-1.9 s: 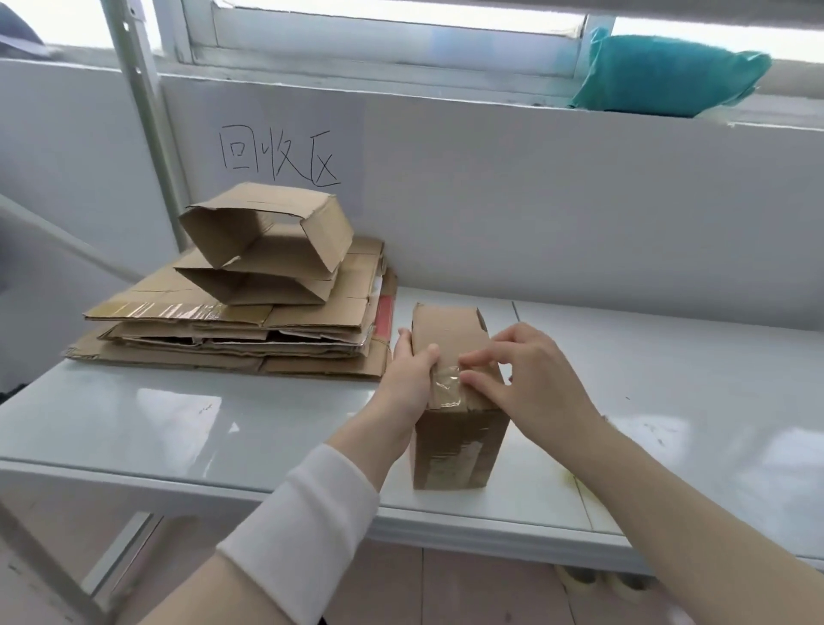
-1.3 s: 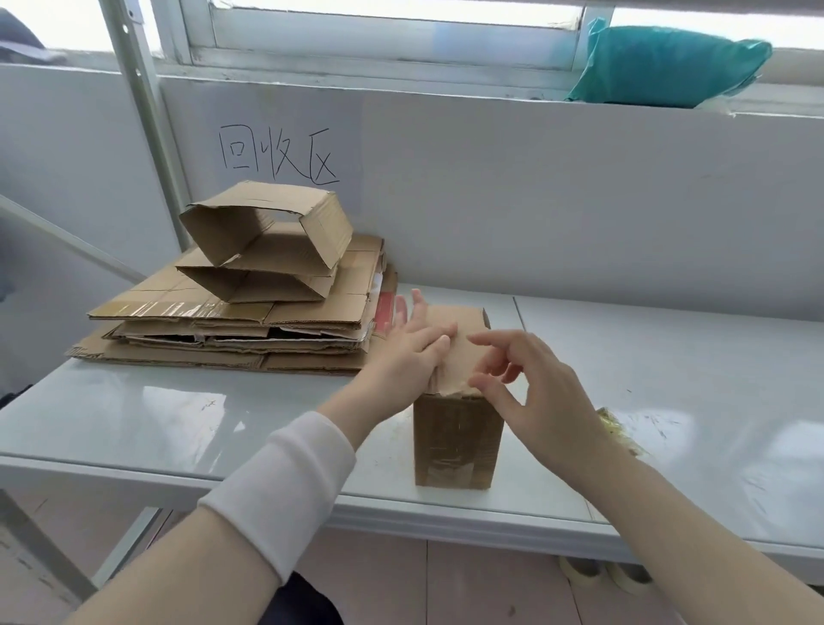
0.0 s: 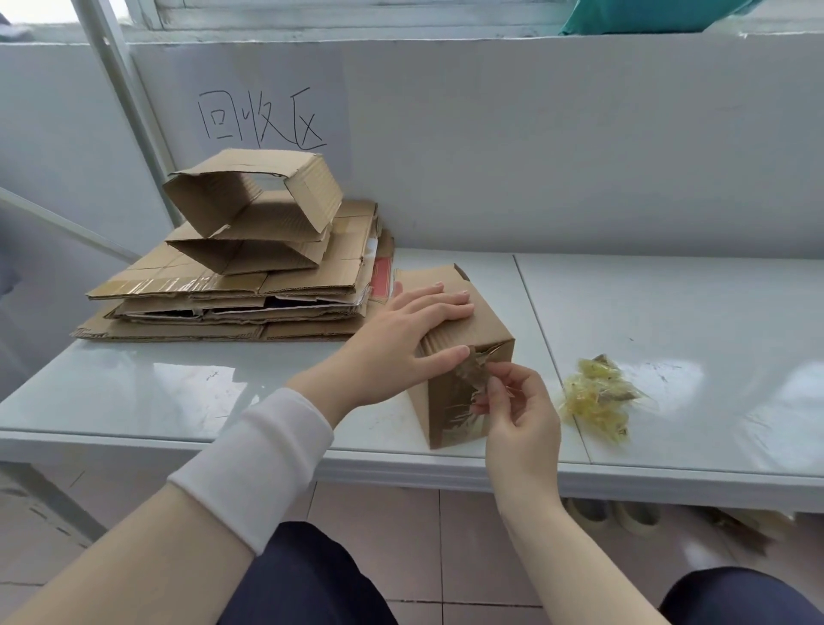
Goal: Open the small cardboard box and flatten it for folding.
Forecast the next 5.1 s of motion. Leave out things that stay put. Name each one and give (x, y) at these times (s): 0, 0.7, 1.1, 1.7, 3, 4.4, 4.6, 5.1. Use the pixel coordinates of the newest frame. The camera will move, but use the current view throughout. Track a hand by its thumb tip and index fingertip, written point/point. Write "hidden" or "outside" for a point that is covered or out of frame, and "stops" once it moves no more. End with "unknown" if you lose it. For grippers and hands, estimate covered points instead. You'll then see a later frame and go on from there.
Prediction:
small brown cardboard box: (453, 354) (456, 358) (433, 346) (419, 379) (408, 381) (437, 343) (429, 345) (442, 342)
strip of clear yellowish packing tape: (471, 384) (470, 388) (480, 384) (458, 392) (450, 425) (458, 294) (448, 296) (470, 294)
left hand: (475, 345)/(480, 300) (512, 331)/(473, 307) (489, 325)/(504, 298) (427, 388)/(424, 346) (431, 425)/(425, 388) (456, 357)/(427, 262) (453, 355)/(425, 263) (465, 364)/(438, 263)
right hand: (493, 374)/(485, 367) (472, 394)/(472, 388) (499, 386)/(510, 373) (430, 404)/(452, 352) (421, 434)/(445, 439) (455, 306)/(468, 292) (445, 311)/(441, 297) (486, 282)/(485, 257)

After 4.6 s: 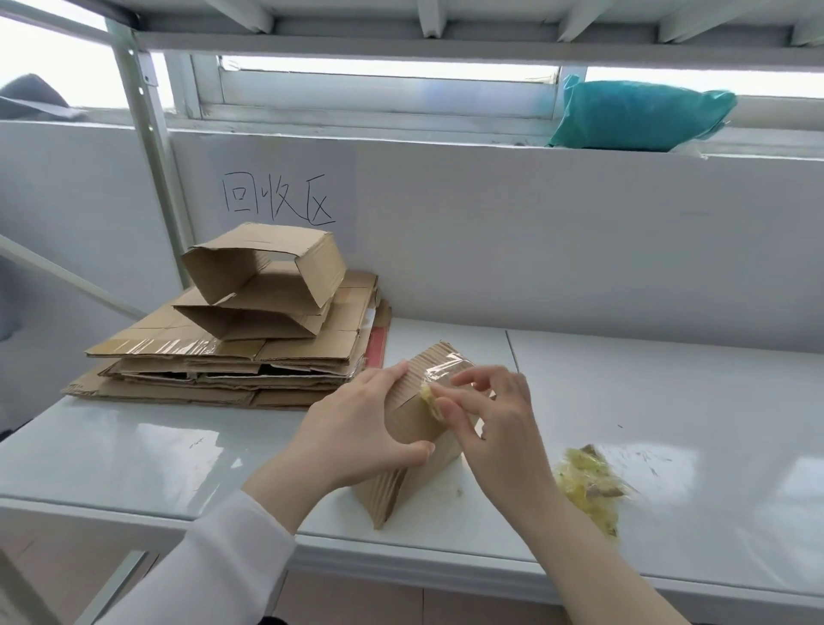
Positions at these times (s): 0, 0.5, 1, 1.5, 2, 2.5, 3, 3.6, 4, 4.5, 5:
small brown cardboard box: (415, 432) (428, 429) (434, 431) (431, 434) (432, 434) (414, 436) (409, 441) (421, 428) (458, 430) (461, 425) (476, 425)
strip of clear yellowish packing tape: (435, 384) (458, 380) (459, 380) (478, 371) (496, 372) (483, 368) (503, 373) (484, 374) (567, 373) (583, 464) hidden
left hand: (437, 445)/(416, 348) (449, 455)/(428, 350) (448, 480)/(429, 360) (442, 482)/(421, 368) (435, 499)/(416, 374) (411, 502)/(397, 373) (389, 512)/(383, 388) (434, 454)/(390, 348) (434, 453)/(411, 357) (457, 448)/(408, 355) (479, 452)/(430, 354)
right hand: (431, 399)/(429, 383) (473, 370)/(473, 345) (471, 374)/(469, 378) (485, 365)/(487, 351) (493, 372)/(499, 357) (470, 365)/(479, 363) (520, 363)/(512, 364) (474, 375)/(475, 378) (572, 376)/(574, 377) (587, 447)/(577, 465) (584, 414)/(608, 376)

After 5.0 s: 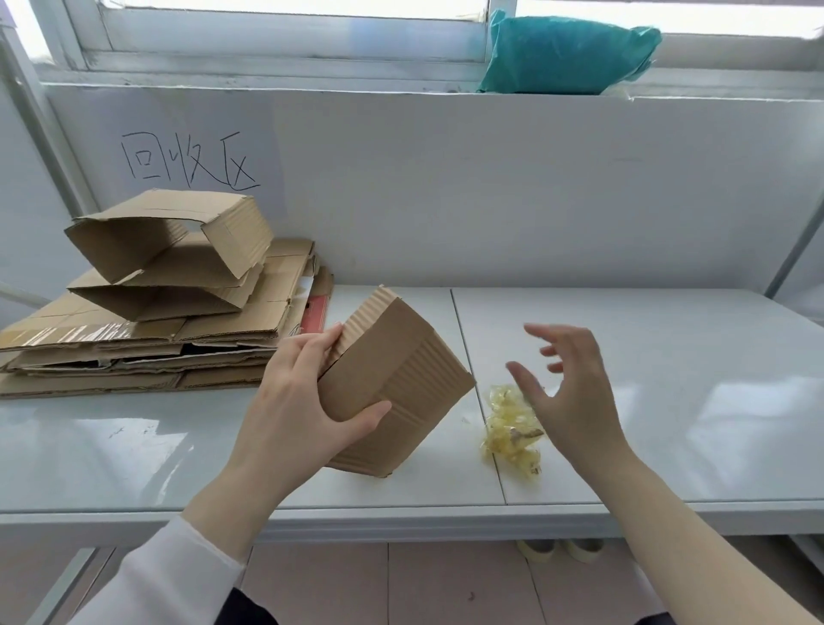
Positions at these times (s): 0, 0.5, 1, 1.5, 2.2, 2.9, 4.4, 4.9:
small brown cardboard box: (390, 384) (393, 390) (346, 410) (343, 437) (354, 428) (350, 454) (351, 475) (288, 415)
left hand: (388, 409)/(343, 317) (337, 343)/(372, 326) (304, 287)/(311, 317) (258, 263)/(314, 283) (300, 309)/(273, 307) (297, 406)/(295, 362) (279, 443)/(246, 406) (212, 363)/(217, 361)
right hand: (501, 363)/(524, 324) (426, 387)/(455, 338) (377, 418)/(428, 363) (377, 327)/(393, 342) (381, 301)/(414, 299) (388, 415)/(427, 398) (350, 467)/(396, 418) (351, 402)/(391, 347)

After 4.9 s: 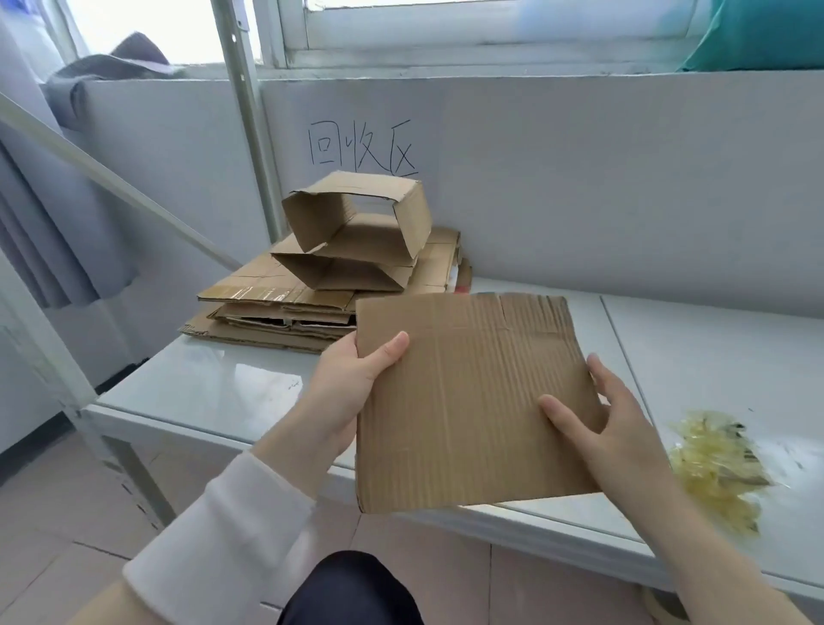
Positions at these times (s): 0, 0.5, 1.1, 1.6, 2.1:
small brown cardboard box: (470, 399) (382, 151) (349, 252) (352, 280) (353, 238)
open-ended cardboard box sleeve: (358, 216) (358, 216) (339, 267) (339, 261) (340, 256)
left hand: (408, 336)/(405, 335) (329, 92)/(300, 90) (309, 229)/(289, 237) (310, 261)/(308, 258) (327, 207)/(323, 216)
right hand: (540, 399)/(580, 348) (442, 150)/(477, 129) (376, 248)/(411, 240) (371, 275)/(401, 262) (381, 227)/(396, 248)

